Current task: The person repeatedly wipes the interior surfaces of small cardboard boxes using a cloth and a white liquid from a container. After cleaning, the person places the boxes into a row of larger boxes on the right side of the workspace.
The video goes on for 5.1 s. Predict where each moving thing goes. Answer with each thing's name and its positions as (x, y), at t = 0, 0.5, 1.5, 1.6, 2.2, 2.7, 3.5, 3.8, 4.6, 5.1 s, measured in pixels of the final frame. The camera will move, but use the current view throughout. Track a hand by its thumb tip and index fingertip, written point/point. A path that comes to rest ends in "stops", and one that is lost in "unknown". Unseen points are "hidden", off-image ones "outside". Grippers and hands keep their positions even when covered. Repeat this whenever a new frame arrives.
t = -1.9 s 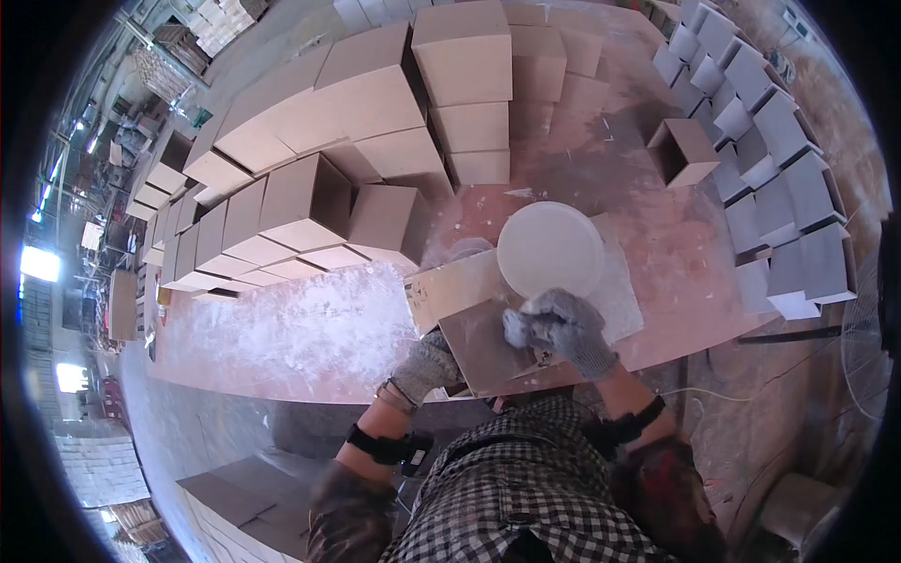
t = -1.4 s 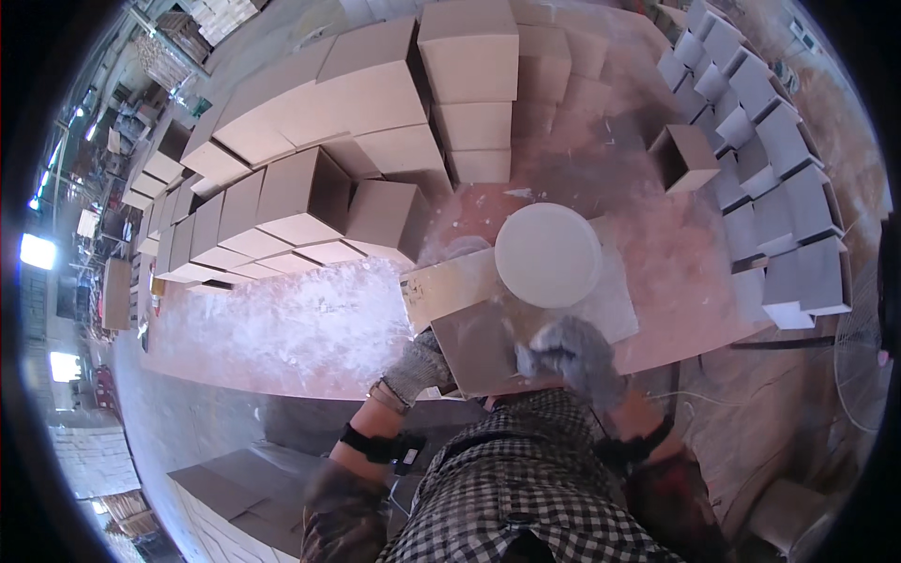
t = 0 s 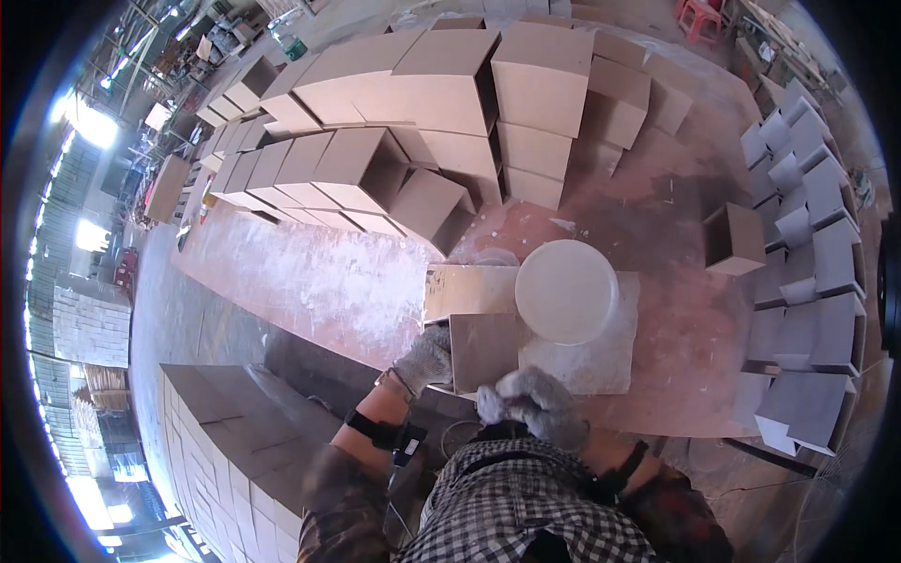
small open-topped box: (483, 352) (483, 354) (495, 343) (493, 344) (466, 337) (464, 338) (456, 350) stops
wadded white cloth: (491, 404) (466, 302) (495, 408) (504, 398) (477, 306) (499, 323) (498, 336) (491, 365) (496, 403) (529, 383)
left hand: (469, 362)/(475, 342) (477, 361)/(483, 332) (478, 356)/(484, 340) (477, 356)/(484, 339) (484, 359)/(484, 333) (482, 364)/(475, 346) (446, 398)/(456, 377) (443, 396)/(455, 377) (448, 388)/(457, 372) (422, 368)/(439, 359)
right hand: (506, 409)/(509, 394) (485, 309)/(486, 294) (517, 404)/(518, 389) (524, 406)/(528, 389) (482, 312)/(489, 298) (519, 325)/(522, 313) (510, 341)/(512, 332) (505, 365)/(507, 359) (508, 406)/(506, 392) (549, 388)/(551, 375)

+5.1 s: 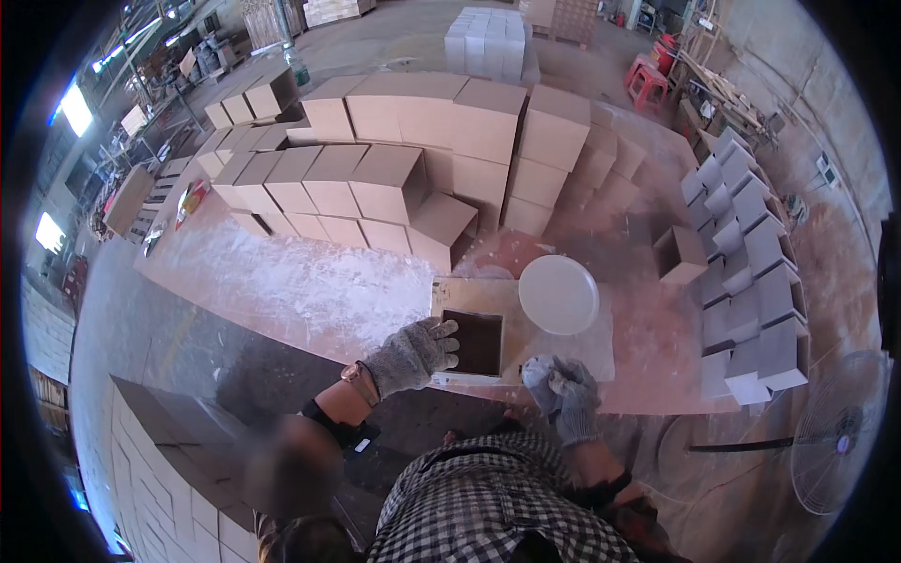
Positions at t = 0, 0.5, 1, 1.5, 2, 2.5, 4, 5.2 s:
small open-topped box: (472, 343) (462, 334) (461, 333) (462, 333) (460, 334) (444, 329) (461, 331) (457, 329)
wadded white cloth: (536, 373) (534, 368) (508, 323) (496, 374) (489, 324) (544, 329) (500, 339) (478, 293)
left hand: (435, 368)/(451, 359) (423, 375)/(444, 367) (462, 382)/(469, 357) (459, 379)/(467, 356) (453, 376)/(467, 356) (421, 361)/(421, 351) (428, 354)/(436, 335) (431, 356)/(434, 351)
right hand: (555, 374)/(556, 362) (549, 370)/(549, 356) (518, 320)/(519, 311) (499, 371)/(501, 360) (488, 326)/(491, 315) (558, 331)/(560, 317) (514, 338)/(515, 325) (482, 291)/(482, 282)

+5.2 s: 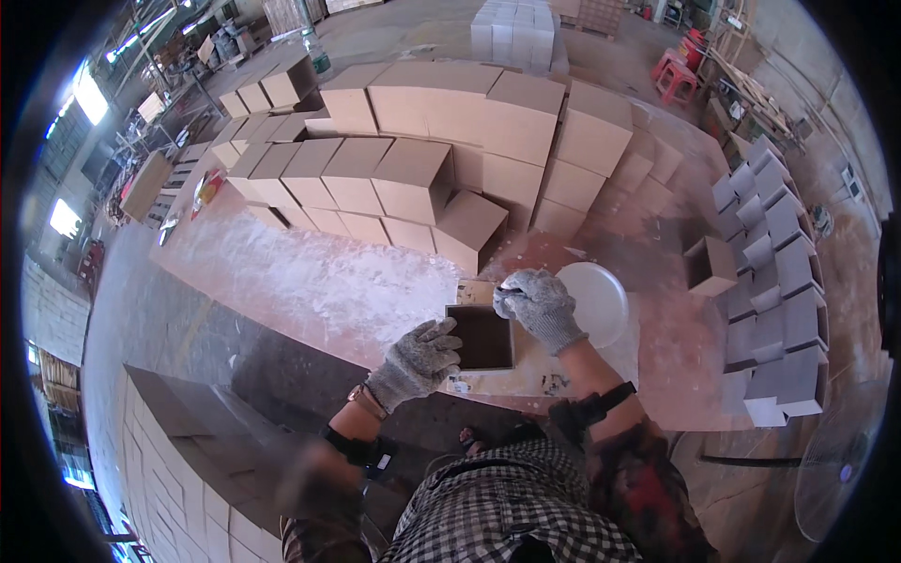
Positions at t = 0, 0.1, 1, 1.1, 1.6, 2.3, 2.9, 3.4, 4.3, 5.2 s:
small open-topped box: (480, 338) (482, 338) (479, 337) (480, 336) (486, 330) (495, 341) (500, 341) (497, 341) (496, 361) (494, 345)
wadded white cloth: (504, 301) (508, 320) (520, 385) (519, 395) (562, 342) (514, 396) (518, 416) (548, 402) (520, 323) (555, 356)
left hand: (452, 365)/(456, 360) (455, 365)/(458, 360) (452, 370)/(456, 364) (452, 370)/(456, 363) (491, 389)/(492, 374) (470, 383)/(473, 370) (468, 383)/(477, 367) (450, 359)/(464, 353) (467, 387)/(477, 370) (481, 386)/(486, 376)
right hand: (508, 299)/(509, 290) (510, 318)/(512, 308) (521, 386)/(524, 374) (524, 395)/(527, 384) (574, 339)/(575, 329) (525, 382)/(524, 374) (526, 419)/(525, 404) (564, 405)/(565, 392) (524, 325)/(526, 315) (565, 355)/(567, 344)

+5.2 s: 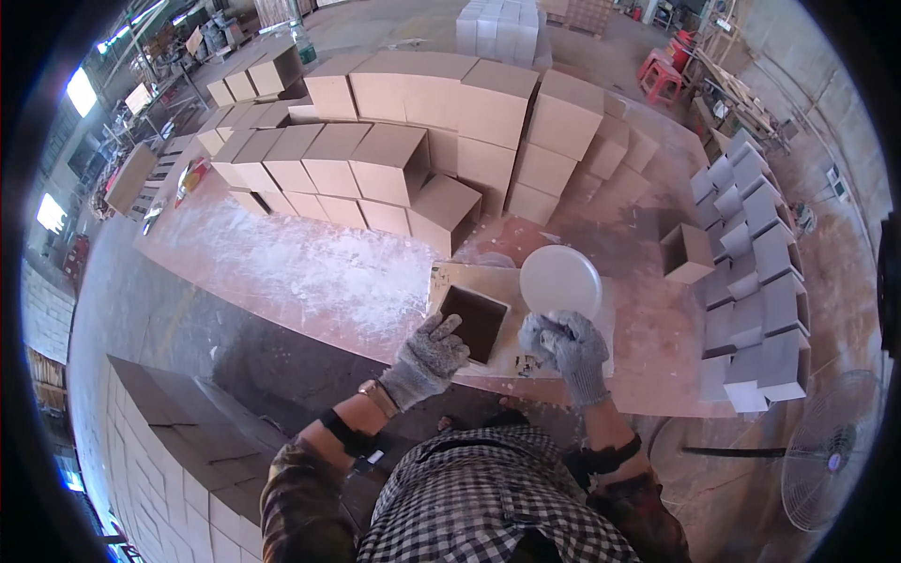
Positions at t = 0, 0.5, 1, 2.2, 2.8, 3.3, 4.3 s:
small open-topped box: (472, 324) (477, 327) (479, 326) (471, 304) (481, 255) (465, 238) (498, 311)
wadded white cloth: (532, 335) (507, 328) (544, 388) (586, 296) (530, 409) (656, 350) (559, 414)
left hand: (458, 366)/(463, 355) (464, 366)/(467, 354) (479, 353)/(486, 339) (463, 333)/(505, 268) (532, 331)/(568, 257) (496, 307)/(498, 233) (530, 359)/(556, 271)
right hand: (542, 334)/(544, 323) (506, 333)/(509, 321) (555, 391)/(559, 374) (614, 306)/(620, 267) (559, 412)/(552, 387) (686, 339)/(667, 333) (594, 402)/(581, 387)

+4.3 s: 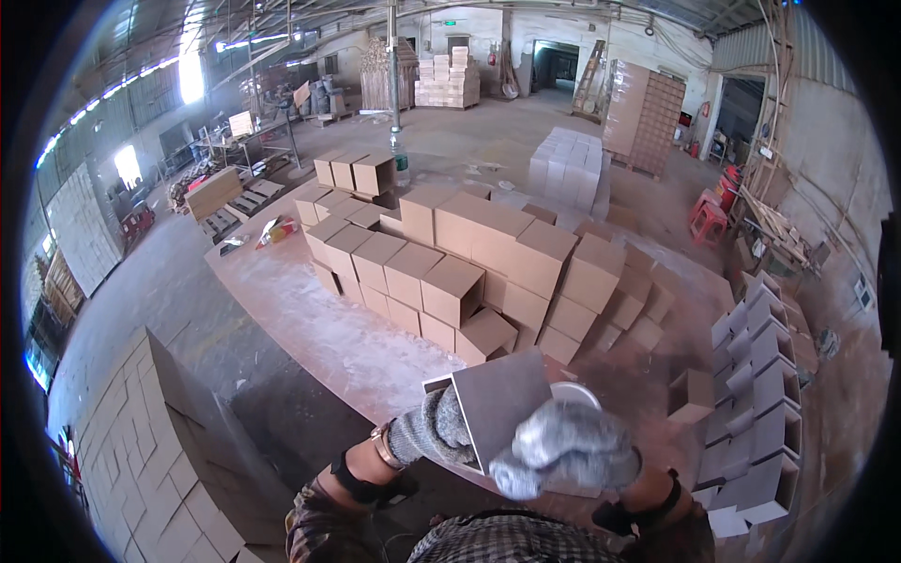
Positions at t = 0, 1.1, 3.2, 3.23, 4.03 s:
small open-topped box: (496, 408) (479, 367) (450, 320) (449, 319) (536, 348)
wadded white cloth: (517, 474) (614, 370) (630, 439) (629, 440) (643, 451)
left hand: (511, 445)/(540, 389) (514, 401)/(531, 364) (474, 354)/(479, 311) (465, 346)/(469, 304) (548, 377)/(549, 348)
right hand: (543, 472)/(534, 458) (625, 379)/(613, 363) (645, 439)/(628, 435) (648, 438)/(631, 434) (659, 456)/(649, 439)

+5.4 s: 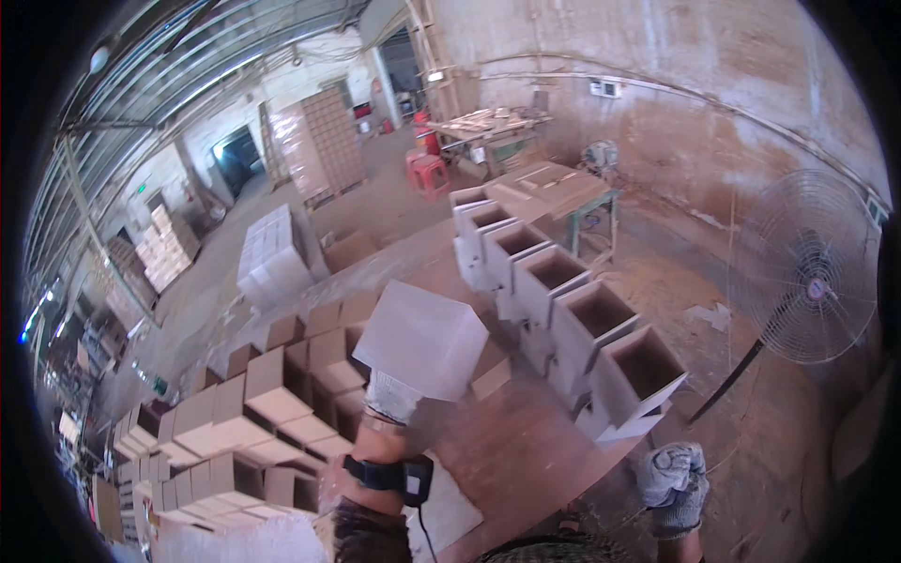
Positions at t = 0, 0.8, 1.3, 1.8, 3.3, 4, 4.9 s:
small open-topped box: (421, 341) (475, 224) (519, 221) (516, 215) (463, 176) stops
wadded white cloth: (669, 469) (737, 411) (726, 401) (720, 404) hidden hidden hidden
left hand: (447, 346)/(443, 316) (493, 221)/(481, 224) (521, 197)/(518, 198) (511, 232)/(513, 217) (462, 174)/(463, 171) (469, 176)/(469, 174) (470, 176)/(469, 173)
right hand: (675, 459)/(671, 458) (758, 406)/(745, 403) (742, 393)/(734, 398) (738, 399)/(729, 400) (706, 373)/(704, 379) stops

